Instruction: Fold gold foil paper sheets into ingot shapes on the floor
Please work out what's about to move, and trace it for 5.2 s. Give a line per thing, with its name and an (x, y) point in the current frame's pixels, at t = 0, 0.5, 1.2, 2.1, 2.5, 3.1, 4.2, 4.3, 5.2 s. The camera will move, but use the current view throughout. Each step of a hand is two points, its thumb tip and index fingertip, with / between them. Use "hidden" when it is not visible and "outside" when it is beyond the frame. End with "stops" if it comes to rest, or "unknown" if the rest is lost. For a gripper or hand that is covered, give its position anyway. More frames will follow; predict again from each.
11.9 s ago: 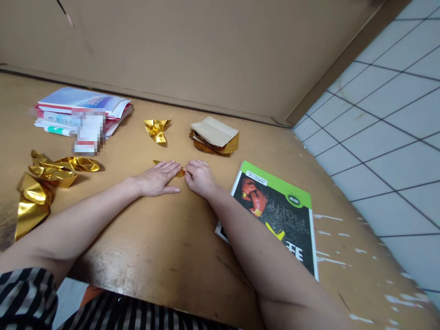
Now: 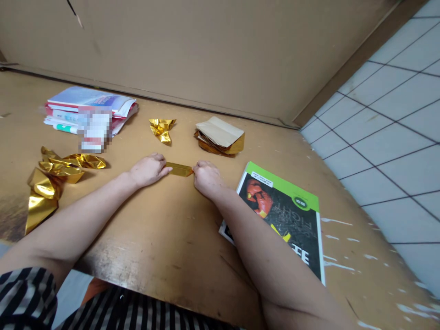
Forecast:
left hand: (170, 169)/(163, 170) (166, 163)/(165, 165) (169, 169)/(170, 167) (172, 171)/(175, 169) (180, 182)/(180, 169) (171, 167)/(166, 170) (163, 163)/(161, 162) stops
right hand: (197, 173)/(192, 174) (191, 167)/(192, 171) (186, 172)/(186, 171) (183, 174)/(179, 168) (179, 176)/(177, 166) (182, 173)/(185, 170) (189, 168)/(189, 167) stops

